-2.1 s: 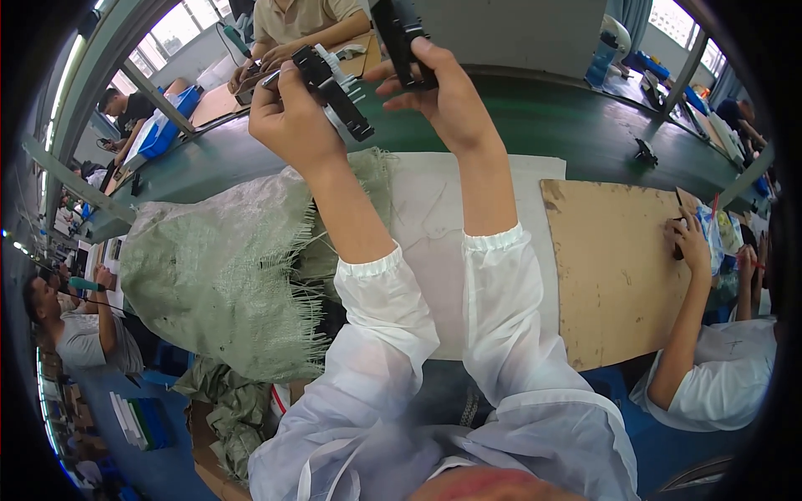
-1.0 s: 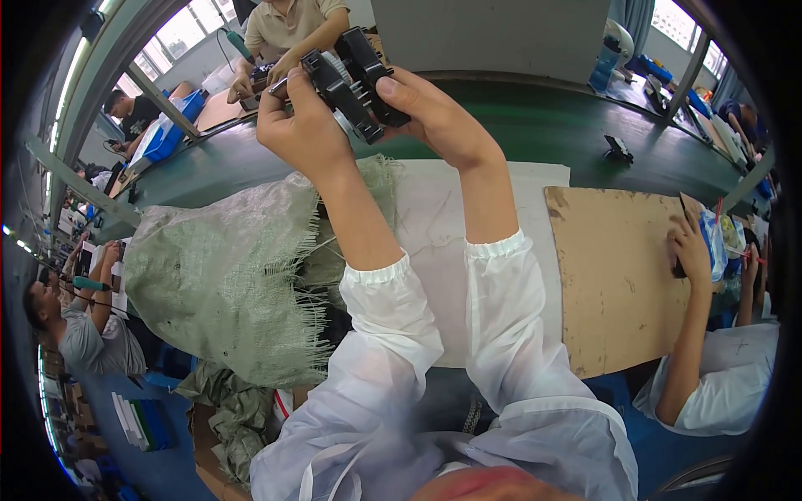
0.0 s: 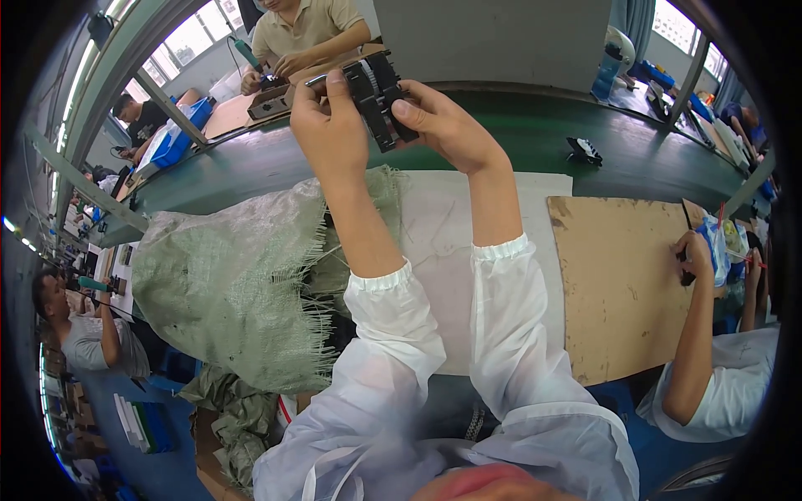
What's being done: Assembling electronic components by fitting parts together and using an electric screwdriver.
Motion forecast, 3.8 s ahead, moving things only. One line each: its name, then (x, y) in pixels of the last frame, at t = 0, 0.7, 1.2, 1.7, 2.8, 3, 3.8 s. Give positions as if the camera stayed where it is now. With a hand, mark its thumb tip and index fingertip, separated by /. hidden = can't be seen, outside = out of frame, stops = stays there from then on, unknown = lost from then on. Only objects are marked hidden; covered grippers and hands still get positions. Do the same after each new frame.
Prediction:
black gearbox with white gears: (368, 103) (379, 92) (406, 104) (428, 101) (361, 151) stops
black plastic gearbox cover: (392, 96) (384, 85) (405, 109) (424, 98) (356, 144) stops
black gearbox with white gears: (584, 150) (584, 150) (584, 150) (584, 150) (584, 150) (451, 141) (422, 138)
left hand: (336, 78)/(337, 82) (406, 114)/(382, 86) (422, 124)/(407, 93) (413, 107)/(407, 101) (434, 152)/(429, 156) (432, 154)/(428, 158) (428, 140)/(426, 143)
right hand: (395, 106)/(378, 100) (422, 88)/(415, 64) (439, 68)/(421, 69) (491, 74)/(471, 72) (521, 69)/(505, 57) (362, 162)/(360, 166) (349, 225)/(341, 217)

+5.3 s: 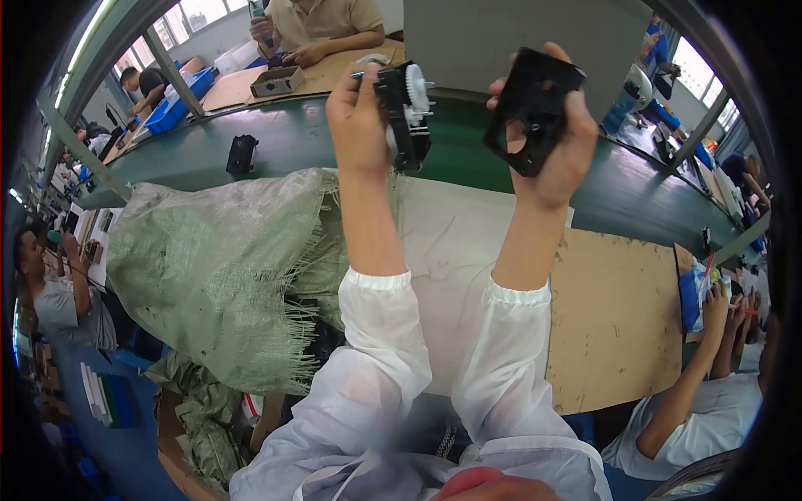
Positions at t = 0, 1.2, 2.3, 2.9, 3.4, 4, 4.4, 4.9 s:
black gearbox with white gears: (405, 114) (445, 118) (461, 104) (479, 119) (459, 139) (437, 160) (404, 173) (404, 173)
black plastic gearbox cover: (534, 110) (471, 120) (483, 106) (490, 113) (464, 133) (435, 154) (402, 160) (402, 160)
left hand: (369, 67)/(386, 69) (404, 60)/(415, 75) (484, 134)/(470, 97) (482, 132)/(463, 117) (524, 125)/(515, 120) (159, 199)/(155, 200) (113, 187)/(120, 189) (310, 275)/(307, 238)
right hand: (568, 100)/(534, 43) (485, 72)/(449, 54) (536, 78)/(506, 57) (517, 103)/(508, 96) (603, 226)/(607, 211) (466, 131)/(463, 125) (287, 273)/(272, 224) (254, 248)/(248, 213)

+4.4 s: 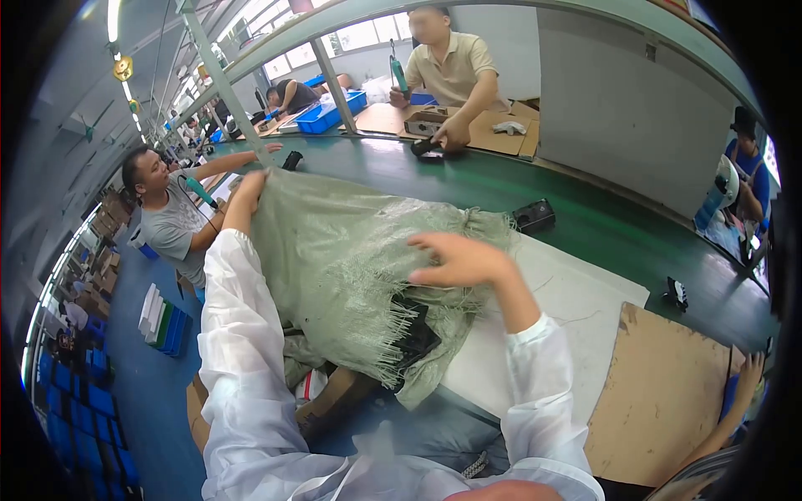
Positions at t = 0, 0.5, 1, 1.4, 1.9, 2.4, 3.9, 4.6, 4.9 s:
green woven sack: (351, 257) (372, 247) (377, 274) (364, 239) (347, 199) (366, 243) (381, 251) stops
black gearbox with white gears: (675, 293) (675, 293) (675, 293) (675, 293) (675, 293) (675, 293) hidden (525, 180) (522, 185)
black plastic gearbox cover: hidden hidden hidden hidden hidden hidden hidden (561, 267) (535, 281)
left hand: (274, 159)/(277, 163) (439, 281)/(446, 254) (355, 252)/(346, 209) (316, 168)/(309, 152) (271, 116)/(270, 118) (316, 205)/(309, 197) (522, 124)/(515, 128) (494, 135)/(505, 137) (483, 130)/(494, 139)
right hand: (416, 278)/(414, 239) (390, 253)/(393, 225) (393, 249)/(390, 235) (354, 343)/(331, 288) (398, 316)/(359, 272) (398, 313)/(360, 275) (455, 243)/(458, 232) (559, 250)/(561, 235) (552, 254)/(546, 240)

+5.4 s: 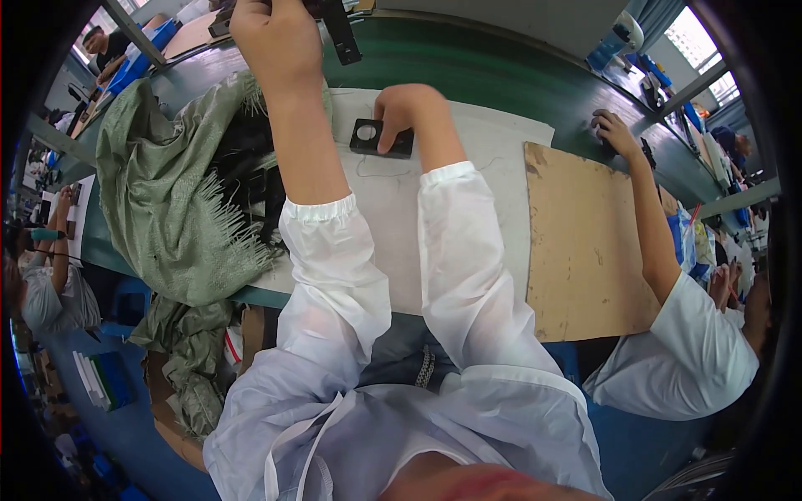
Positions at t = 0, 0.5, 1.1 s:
black gearbox with white gears: (333, 24) (288, 24) (310, 10)
black plastic gearbox cover: (381, 139) (377, 69) (378, 30)
left hand: outside outside (254, 17)/outside
right hand: (382, 149)/(383, 123) (363, 82)/(363, 57) (424, 17)/(404, 9)

